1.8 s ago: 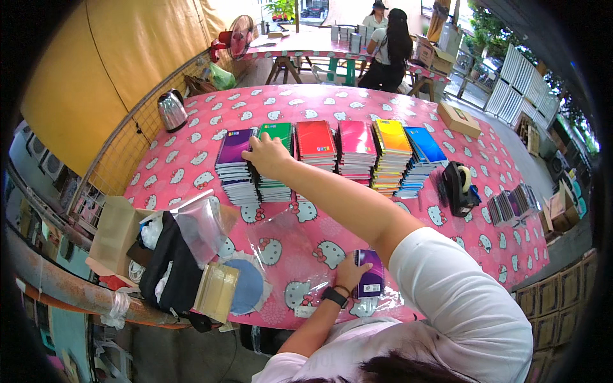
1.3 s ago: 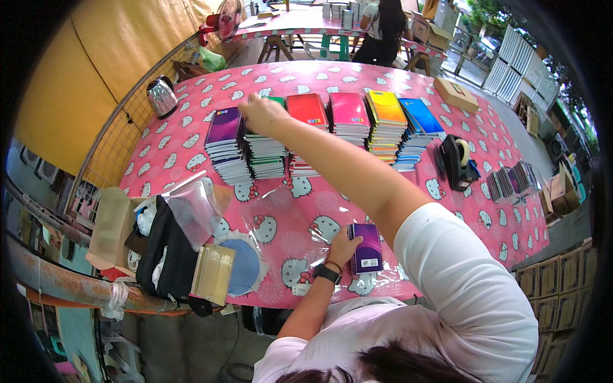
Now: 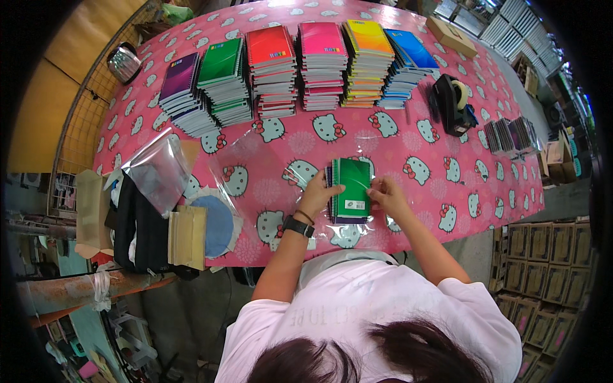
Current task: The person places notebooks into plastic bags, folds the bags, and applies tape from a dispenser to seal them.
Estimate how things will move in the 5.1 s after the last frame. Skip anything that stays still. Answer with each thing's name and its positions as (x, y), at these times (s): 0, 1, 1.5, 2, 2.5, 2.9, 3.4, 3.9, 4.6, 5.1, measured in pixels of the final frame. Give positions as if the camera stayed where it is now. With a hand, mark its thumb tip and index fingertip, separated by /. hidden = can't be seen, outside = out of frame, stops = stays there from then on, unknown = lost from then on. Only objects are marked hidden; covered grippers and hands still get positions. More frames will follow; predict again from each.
purple spiral notebook: (330, 196) (355, 217) (350, 217) (351, 218) (351, 219) hidden hidden hidden hidden hidden
green spiral notebook: (351, 188) (354, 188) (365, 184) (368, 186) (372, 164) (369, 192) (365, 185) hidden hidden hidden
red spiral notebook: (269, 45) (334, 130) (344, 184) (347, 185) (341, 190) (344, 165) (335, 162) hidden hidden hidden
pink spiral notebook: (322, 39) (322, 39) (322, 39) (329, 39) (363, 182) (352, 196) (346, 192) (324, 173) (330, 174) hidden
yellow spiral notebook: (369, 37) (369, 37) (369, 37) (369, 37) (369, 37) (371, 31) (373, 29) (345, 186) (353, 187) (337, 174)
blue spiral notebook: (411, 49) (411, 49) (411, 49) (411, 49) (411, 49) (411, 49) (411, 49) (411, 49) (430, 60) (361, 189)
left hand: (342, 186)/(339, 173) (343, 178)/(340, 170) (345, 182)/(341, 169) (340, 178)/(341, 169) (329, 168)/(334, 174) (347, 181)/(337, 172) (335, 178)/(329, 168) (336, 179)/(328, 167) (340, 178)/(333, 166) (351, 185)/(334, 159)
right hand: (367, 194)/(372, 186) (349, 88)/(336, 73) (318, 51)/(317, 31) (328, 58)/(318, 44) (381, 191)/(387, 182) (366, 60)/(358, 46) (397, 42)/(410, 41) (382, 121)/(392, 118) (446, 71)/(439, 64) (384, 185)/(385, 165)

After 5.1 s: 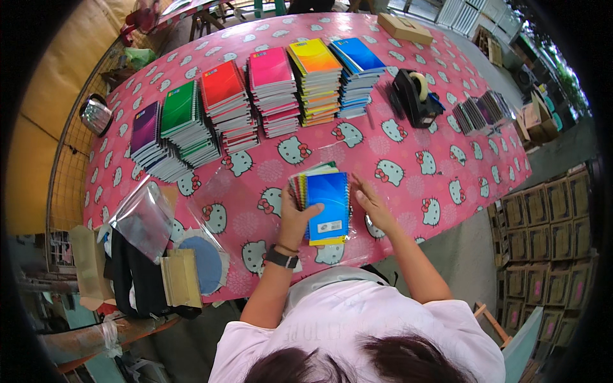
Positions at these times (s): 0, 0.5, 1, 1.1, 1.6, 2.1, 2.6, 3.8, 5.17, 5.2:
purple spiral notebook: hidden (353, 209) (345, 217) (345, 218) (350, 221) (343, 226) (346, 227) hidden hidden hidden
blue spiral notebook: (328, 206) (350, 180) (344, 187) (338, 188) (345, 191) (338, 198) (339, 196) (343, 198) (341, 190) (341, 191)
clear plastic wrapping bag: (331, 209) (331, 209) (331, 209) (331, 209) (331, 209) (331, 209) (331, 209) (360, 210) (348, 208) (347, 208)
left hand: (320, 203)/(300, 181) (345, 218)/(333, 166) (345, 225)/(325, 184) (343, 227)/(318, 181) (347, 226)/(328, 193) (344, 233)/(327, 198) (342, 232)/(324, 200) (337, 186)/(331, 191) (343, 202)/(312, 180) (343, 202)/(312, 179)
right hand: (353, 195)/(353, 175) (355, 221)/(359, 171) (347, 227)/(345, 182) (354, 227)/(352, 178) (354, 231)/(358, 182) (350, 230)/(342, 194) (359, 231)/(352, 187) (391, 193)/(394, 190) (362, 186)/(356, 184) (358, 185)/(353, 183)

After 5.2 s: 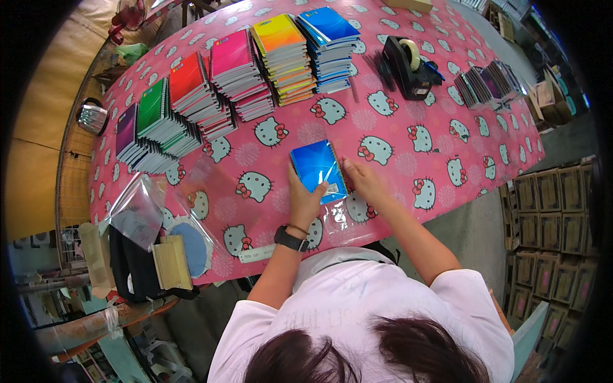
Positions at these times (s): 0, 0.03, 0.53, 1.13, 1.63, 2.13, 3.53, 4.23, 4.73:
clear plastic wrapping bag: (333, 189) (333, 189) (319, 189) (320, 192) (319, 194) (303, 193) (321, 182) stops
left hand: (324, 184)/(292, 161) (323, 184)/(292, 161) (292, 184)/(289, 172) (303, 184)/(295, 170) (304, 186)/(298, 172) (272, 188)/(259, 173) (309, 194)/(309, 173) (315, 193)/(307, 163) (322, 194)/(315, 159)
right hand: (342, 166)/(339, 164) (339, 165)/(336, 163) (325, 181)/(326, 152) (327, 183)/(327, 155) (320, 187)/(322, 158) (318, 185)/(318, 156) (327, 193)/(313, 179) (319, 208)/(314, 160) (332, 210)/(339, 155)

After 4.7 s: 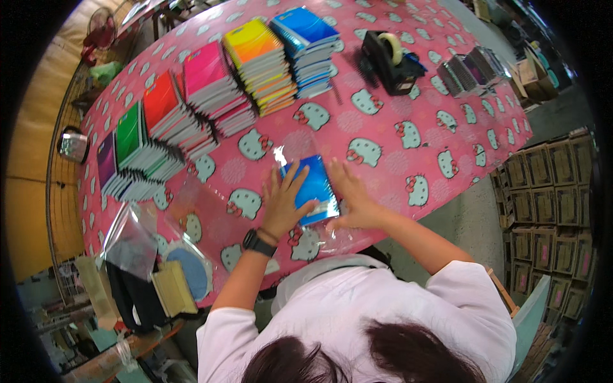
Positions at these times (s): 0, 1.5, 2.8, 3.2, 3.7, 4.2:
blue spiral notebook: (311, 190) (312, 188) (310, 174) (310, 171) (312, 170) (307, 173)
clear plastic wrapping bag: (311, 191) (313, 190) (310, 180) (312, 179) (315, 178) (310, 180)
left hand: (316, 204)/(305, 168) (316, 199)/(303, 163) (315, 210)/(311, 191) (299, 224)/(299, 191) (303, 213)/(317, 187) (296, 216)/(308, 190)
right hand: (328, 218)/(330, 162) (334, 193)/(348, 170) (344, 201)/(338, 179) (347, 210)/(320, 193) (336, 148)/(326, 154) (401, 65)/(405, 72)

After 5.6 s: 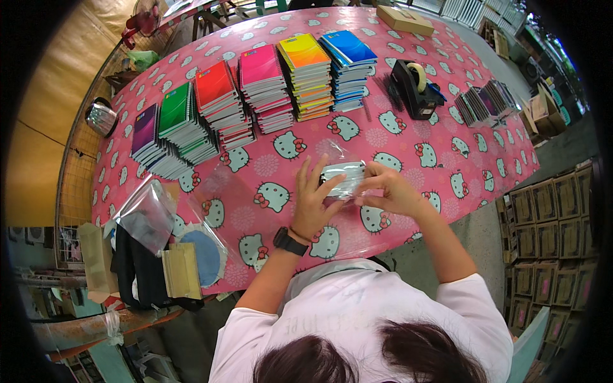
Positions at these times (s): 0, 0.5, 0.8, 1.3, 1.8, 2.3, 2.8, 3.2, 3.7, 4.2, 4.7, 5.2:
blue spiral notebook: (341, 170) (339, 173) (342, 176) (343, 180) (336, 188) (336, 188) (343, 183) (343, 182) (347, 164) (346, 171) stops
clear plastic wrapping bag: (343, 177) (341, 180) (342, 182) (340, 187) (333, 195) (333, 196) (342, 190) (342, 190) (349, 175) (348, 178) stops
left hand: (343, 202)/(343, 170) (346, 199)/(339, 165) (337, 195)/(336, 184) (339, 209)/(334, 183) (345, 227)/(345, 197) (341, 226)/(345, 196) (346, 224)/(351, 190) (341, 220)/(351, 176) (349, 206)/(327, 148) (308, 156)/(304, 137) (313, 215)/(328, 187) (315, 211)/(344, 187)
right hand: (360, 203)/(356, 188) (355, 173)/(346, 157) (348, 201)/(348, 180) (340, 182)/(343, 177) (425, 97)/(426, 102) (419, 114)/(416, 118) (340, 188)/(353, 179) (358, 183)/(363, 187) (358, 205)/(361, 160) (386, 145)/(383, 138) (389, 204)/(360, 192) (380, 209)/(346, 195)

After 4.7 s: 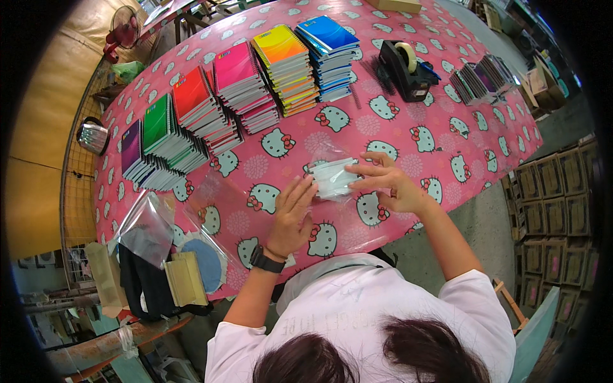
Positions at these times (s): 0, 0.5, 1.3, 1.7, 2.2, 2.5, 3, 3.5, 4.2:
left hand: (306, 215)/(318, 187) (309, 211)/(336, 184) (312, 206)/(343, 181) (317, 211)/(344, 181) (323, 212)/(345, 179) (324, 209)/(340, 172) (322, 176)/(319, 165) (330, 176)/(326, 160) (338, 192)/(336, 172)
right hand: (386, 197)/(352, 188) (376, 203)/(338, 192) (415, 74)/(420, 82) (420, 95)/(421, 100) (330, 175)/(343, 171) (371, 160)/(373, 146) (342, 160)/(338, 144) (339, 147)/(332, 135) (348, 195)/(341, 177)

